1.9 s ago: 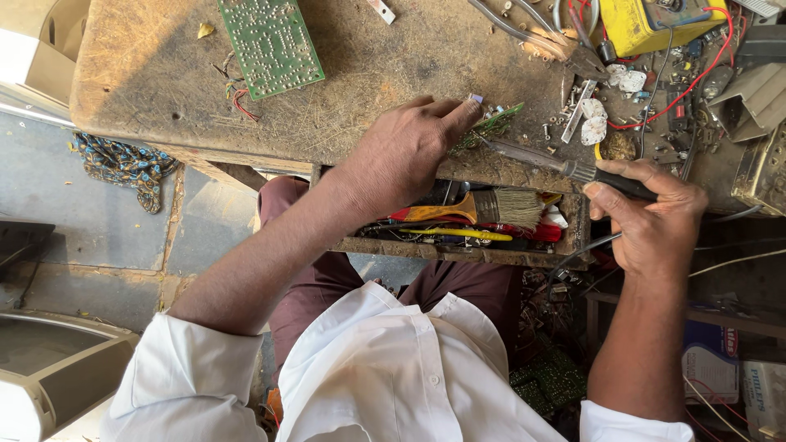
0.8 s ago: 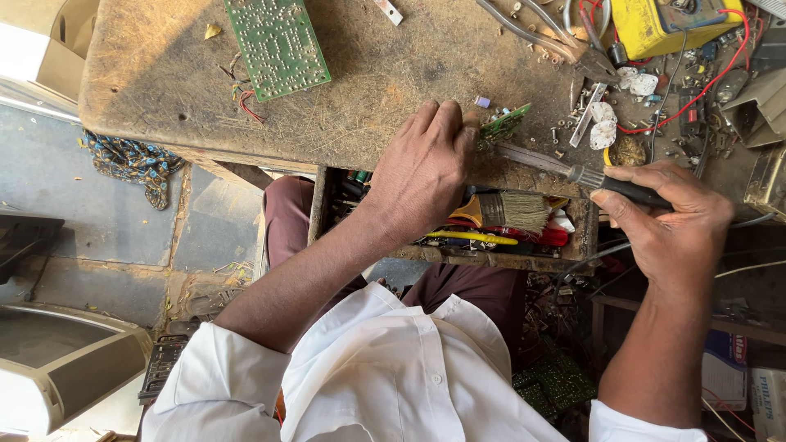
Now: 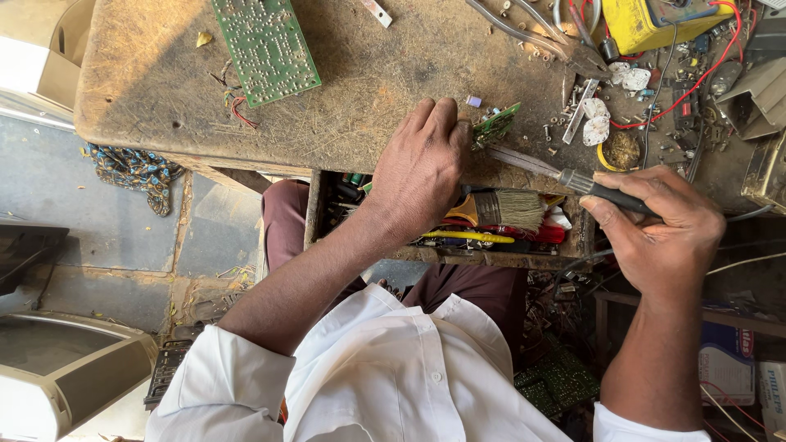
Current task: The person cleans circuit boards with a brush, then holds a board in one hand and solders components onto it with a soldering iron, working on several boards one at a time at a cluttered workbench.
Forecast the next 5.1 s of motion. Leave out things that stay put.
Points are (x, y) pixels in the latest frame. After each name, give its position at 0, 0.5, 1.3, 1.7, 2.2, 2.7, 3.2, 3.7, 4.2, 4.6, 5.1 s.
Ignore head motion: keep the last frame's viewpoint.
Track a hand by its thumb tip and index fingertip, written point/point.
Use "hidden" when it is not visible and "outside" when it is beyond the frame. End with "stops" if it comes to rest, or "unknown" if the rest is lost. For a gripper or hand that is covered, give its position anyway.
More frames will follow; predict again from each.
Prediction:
soldering iron with black handle: (570, 179) (577, 188) (550, 209) (552, 212) (582, 177) (574, 185) (564, 195) (553, 203) (691, 224) (756, 192) (731, 166)
narrow green circuit board: (488, 128) (493, 133) (493, 138) (493, 140) (495, 138) (495, 136) (495, 136) (495, 138) (490, 140) (490, 153) (493, 170)
left hand: (455, 162)/(456, 134) (449, 147)/(475, 107) (461, 145)/(478, 113) (462, 151)/(476, 117) (461, 153)/(476, 119) (465, 149)/(469, 127) (465, 149)/(466, 129) (455, 148)/(471, 126) (458, 159)/(477, 130) (458, 164)/(462, 145) (469, 192)/(468, 164)
right hand: (590, 197)/(606, 178) (600, 206)/(612, 190) (570, 233)/(588, 218) (568, 238)/(591, 215) (605, 192)/(620, 167) (593, 204)/(616, 180) (583, 216)/(606, 190) (565, 221)/(588, 203) (699, 254)/(717, 245) (757, 222)/(778, 219) (692, 190)/(724, 169)

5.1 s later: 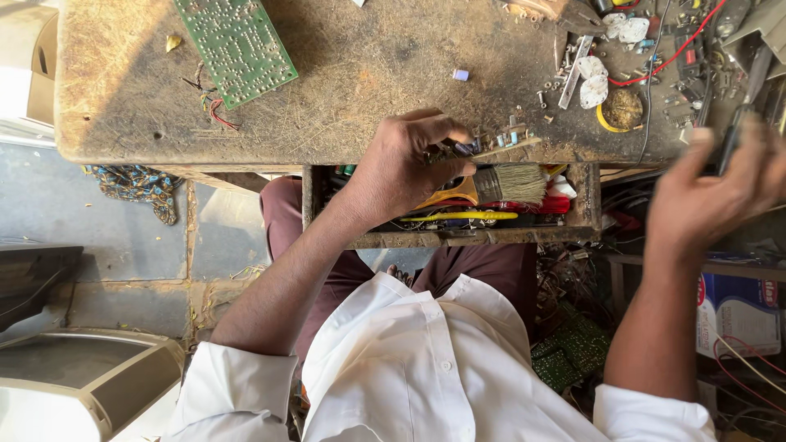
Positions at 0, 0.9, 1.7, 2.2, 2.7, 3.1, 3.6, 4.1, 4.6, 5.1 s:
soldering iron with black handle: (742, 113) (738, 124) (738, 124) (738, 124) (738, 124) (738, 124) (752, 105) (775, 126) (698, 184) (583, 164)
narrow green circuit board: (489, 145) (483, 203) (467, 208) (469, 215) (500, 209) (482, 166) (467, 157) (467, 161) (453, 124) (470, 119)
small lavender capacitor: hidden (474, 183) (496, 153) (491, 101) (485, 46) stops
left hand: (466, 171)/(462, 141) (464, 189)/(479, 172) (477, 156)/(491, 154) (498, 149)/(506, 120) (471, 241)/(493, 191) (474, 186)/(479, 143) (449, 161)/(452, 136) (446, 155)/(458, 132) (441, 102)/(461, 95) (449, 103)/(464, 88)
right hand: (702, 142)/(735, 116) (496, 210)/(508, 201) (487, 226)/(500, 217) (498, 227)/(512, 222) (517, 220)/(538, 214) (540, 160)/(595, 130) (726, 160)/(759, 145) (762, 155)/(767, 172) (748, 230)/(736, 225) (629, 185)/(619, 181)

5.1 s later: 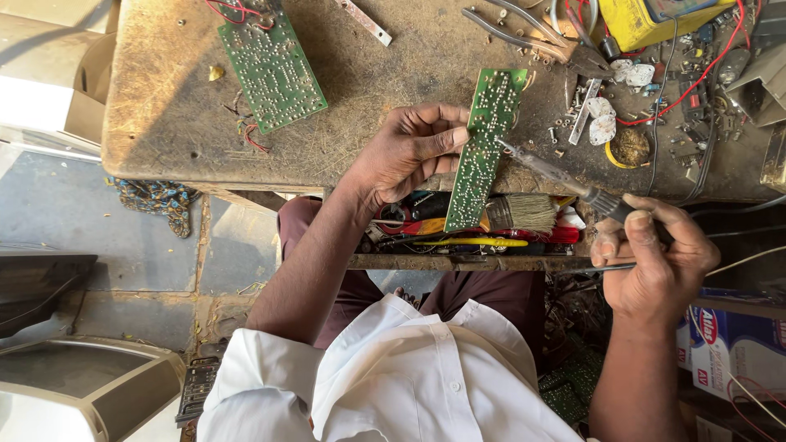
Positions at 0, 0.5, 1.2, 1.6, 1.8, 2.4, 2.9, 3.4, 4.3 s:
soldering iron with black handle: (592, 196) (642, 202) (704, 237) (697, 226) (713, 225) (593, 193) stops
narrow green circuit board: (484, 150) (480, 151) (462, 148) (462, 147) (464, 151) (482, 154) (485, 157) (485, 162) (480, 166)
left hand: (464, 135)/(479, 121) (457, 134)/(472, 121) (438, 137)/(449, 124) (438, 138)/(448, 126) (439, 140)/(450, 126) (459, 142)/(474, 125) (462, 150)/(474, 132) (465, 152)/(478, 136) (465, 154)/(476, 139)
right hand: (638, 218)/(627, 214) (702, 234)/(686, 222) (739, 271)/(742, 265) (725, 253)/(737, 245) (746, 260)/(754, 250) (642, 214)/(634, 207) (630, 216)/(626, 208) (636, 212)/(641, 206) (627, 209)/(636, 198)

